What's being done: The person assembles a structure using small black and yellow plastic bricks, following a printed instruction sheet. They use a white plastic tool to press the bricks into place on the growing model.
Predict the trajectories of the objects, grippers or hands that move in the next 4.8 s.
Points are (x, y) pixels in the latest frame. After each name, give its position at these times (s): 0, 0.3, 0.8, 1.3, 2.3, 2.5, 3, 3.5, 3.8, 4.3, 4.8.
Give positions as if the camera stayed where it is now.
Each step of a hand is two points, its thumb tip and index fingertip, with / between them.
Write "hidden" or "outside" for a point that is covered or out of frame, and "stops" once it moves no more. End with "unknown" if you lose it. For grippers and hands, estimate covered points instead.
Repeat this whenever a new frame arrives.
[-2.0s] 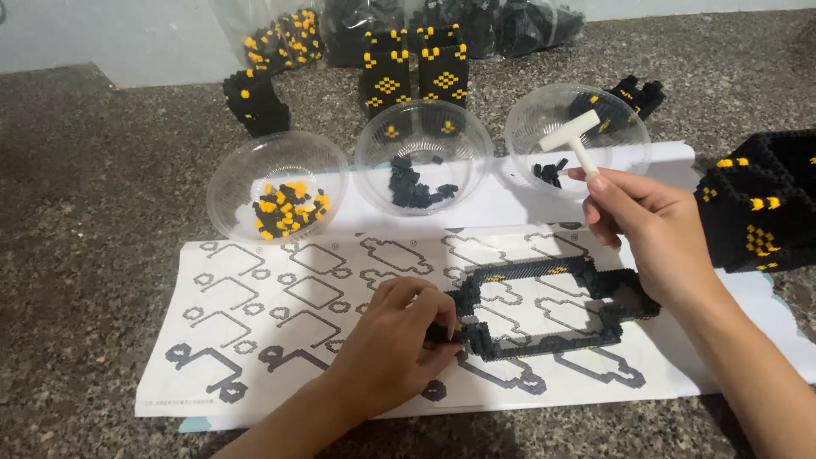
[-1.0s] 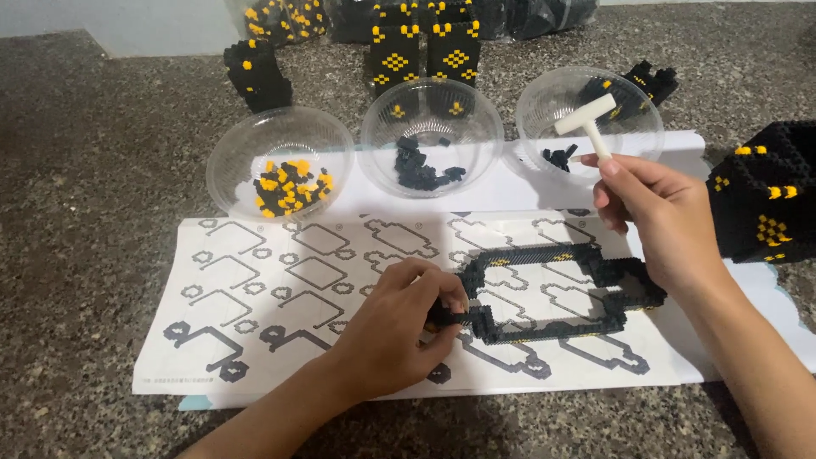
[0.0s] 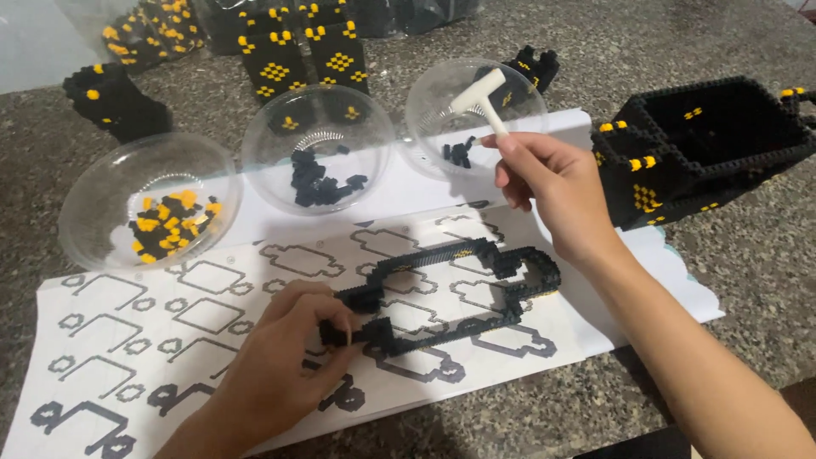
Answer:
white plastic mallet: (486, 103) (483, 106) (480, 107) (463, 123) (459, 127) (459, 127) (462, 127) (463, 124) (460, 127) (456, 133) (457, 134)
left hand: (351, 347)/(342, 330) (348, 348)/(334, 347) (347, 348)/(344, 345) (349, 343)/(333, 345) (350, 346)/(344, 349) (351, 345)/(340, 351) (352, 340)/(341, 342) (351, 342)/(339, 350) (345, 337)/(336, 345) (342, 337)/(338, 341) (347, 343)/(339, 336)
right hand: (504, 140)/(483, 149) (501, 141)/(482, 150) (500, 146)/(481, 150) (484, 158)/(468, 169) (481, 160)/(464, 170) (479, 159)/(464, 171) (485, 159)/(468, 168) (485, 156)/(469, 166) (481, 159)/(467, 166) (478, 162)/(462, 174) (476, 164)/(462, 173)

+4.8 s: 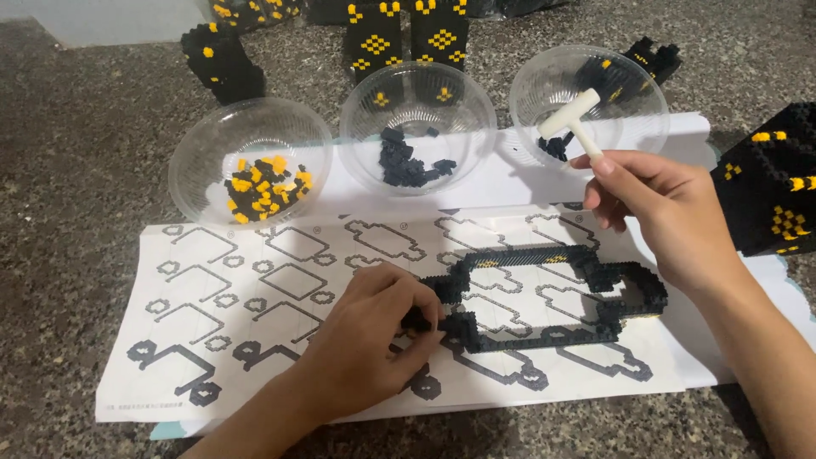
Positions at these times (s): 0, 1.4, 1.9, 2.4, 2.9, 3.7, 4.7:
white plastic mallet: (578, 126) (578, 126) (579, 125) (578, 127) (580, 126) (578, 125) (619, 101)
left hand: (434, 332)/(429, 324) (427, 337)/(428, 321) (417, 338)/(418, 324) (416, 337)/(419, 323) (420, 336)/(418, 321) (422, 334)/(421, 320) (258, 158)/(296, 161)
right hand: (596, 161)/(574, 170) (597, 162)/(574, 169) (595, 159)/(574, 169) (595, 162)/(575, 169) (597, 161)/(575, 169) (598, 161)/(574, 169) (631, 138)/(599, 140)

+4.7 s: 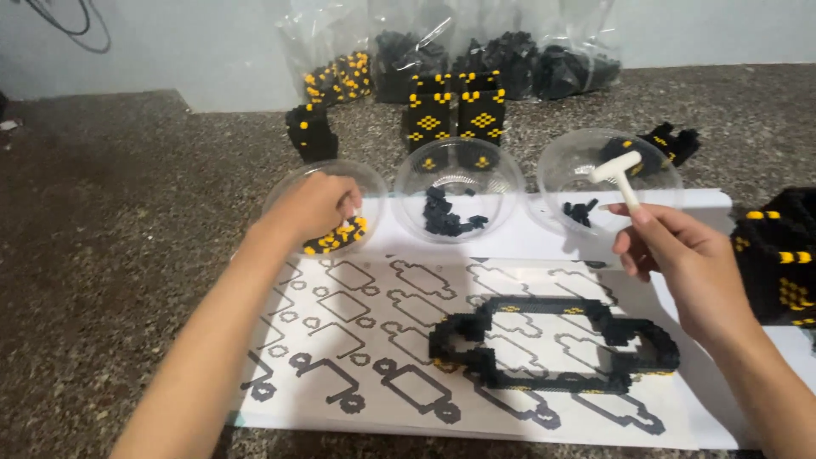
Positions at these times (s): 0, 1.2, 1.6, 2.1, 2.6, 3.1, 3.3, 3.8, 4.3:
white plastic mallet: (622, 181) (438, 152) (530, 150) (610, 232) (612, 245) (612, 245) (607, 256) (612, 261) (610, 264)
small black brick: hidden hidden hidden (539, 292) (538, 305) (528, 308) (518, 317) (508, 312) (507, 312)
left hand: (328, 206)/(356, 210) (327, 190)/(334, 186) (407, 231)/(415, 215) (443, 262)/(463, 247) (451, 269)/(456, 255) (475, 291)/(485, 278) (490, 307)/(498, 290) (495, 313)/(485, 295) (495, 313)/(484, 295)
right hand: (633, 211)/(608, 211) (468, 180)/(470, 180) (492, 207)/(542, 208) (547, 296)/(604, 288) (545, 313)/(607, 301) (541, 315)/(604, 306) (535, 324)/(598, 319) stops

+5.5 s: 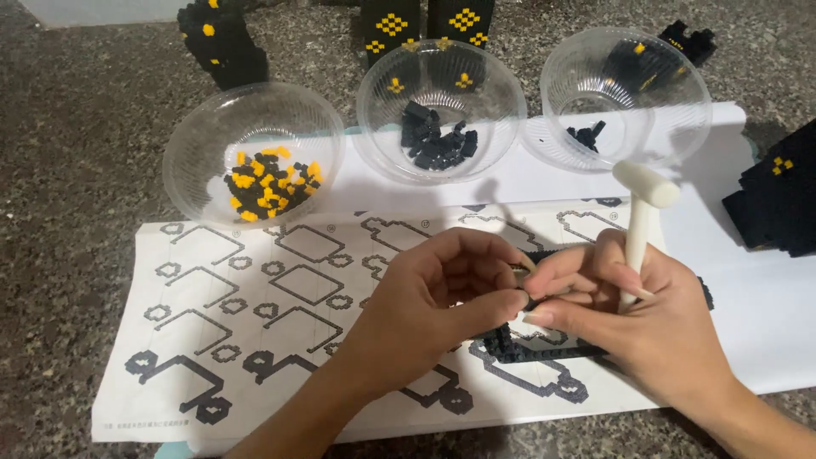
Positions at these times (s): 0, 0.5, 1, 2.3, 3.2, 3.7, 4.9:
white plastic mallet: (640, 219) (575, 239) (551, 250) (553, 263) (541, 267) (546, 257) (551, 264)
black brick frame model: (555, 325) (555, 325) (572, 301) (564, 301) (566, 300) stops
small black brick: (529, 303) (502, 324) (503, 327) hidden hidden hidden hidden
left hand: (520, 303)/(519, 269) (490, 339)/(500, 312) (481, 330)/(484, 316) (457, 336)/(478, 309) (480, 329)/(480, 315) (480, 328)/(480, 314) (476, 328)/(472, 321)
right hand: (538, 316)/(627, 299) (518, 321)/(592, 310) (512, 327)/(548, 331) (515, 326)/(506, 322) (513, 328)/(513, 331) (513, 320)/(579, 316) (512, 328)/(522, 334)

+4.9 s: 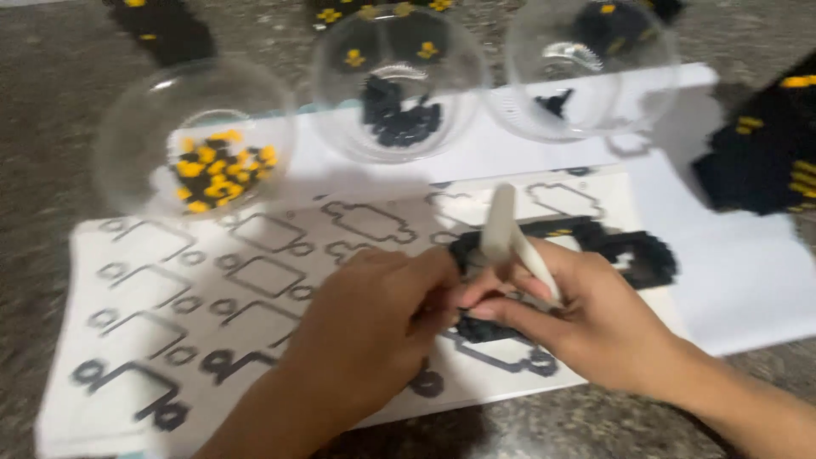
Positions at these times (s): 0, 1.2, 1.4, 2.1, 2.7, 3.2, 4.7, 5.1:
white plastic mallet: (516, 238) (506, 277) (491, 284) (507, 275) (495, 295) (620, 115) (564, 133) (556, 156)
black brick frame model: (538, 278) (534, 278) (532, 277) (532, 276) (533, 276) (550, 250) (543, 292) (539, 294)
left hand: (443, 311)/(438, 303) (432, 326)/(431, 298) (429, 328)/(430, 299) (434, 326)/(426, 299) (433, 324)/(427, 305) (423, 253)/(411, 253) (472, 343)/(452, 318) (455, 339)/(485, 331)
right hand: (479, 308)/(489, 313) (540, 306)/(498, 285) (538, 304)/(495, 274) (554, 292)/(504, 250) (535, 314)/(488, 278) (654, 158)/(626, 127) (598, 169)/(569, 180) (594, 185)/(560, 193)

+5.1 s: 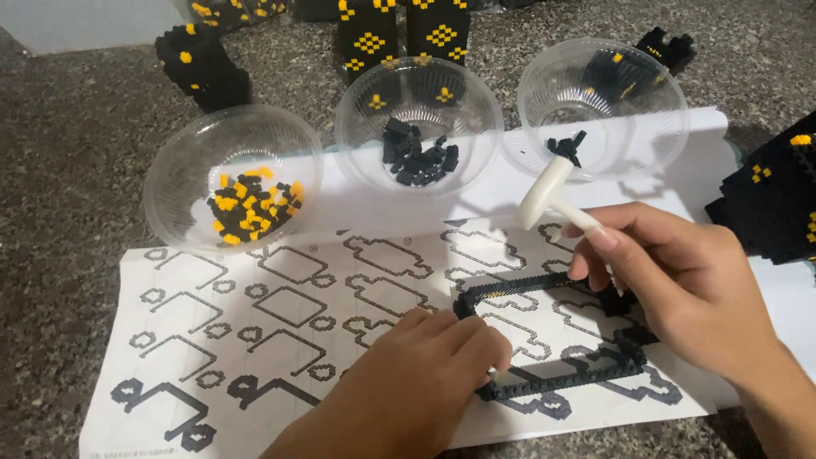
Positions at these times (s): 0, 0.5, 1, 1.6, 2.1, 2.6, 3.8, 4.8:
white plastic mallet: (562, 207) (523, 235) (527, 226) (543, 209) (542, 206) (541, 208) (544, 206) (691, 110)
black brick frame model: (548, 334) (543, 348) (550, 354) stops
left hand: (463, 378)/(492, 372) (492, 404)/(492, 397) (512, 397)/(497, 407) (518, 405)/(505, 396) (514, 416)/(474, 380) (467, 415)/(446, 355) (321, 220)/(332, 222) (582, 149)/(598, 126)
right hand: (598, 236)/(567, 241) (558, 256)/(573, 283) (565, 251)/(581, 274) (578, 235)/(566, 249) (579, 234)/(567, 254) (575, 237)/(568, 250) (581, 232)/(566, 235) (699, 152)/(669, 168)

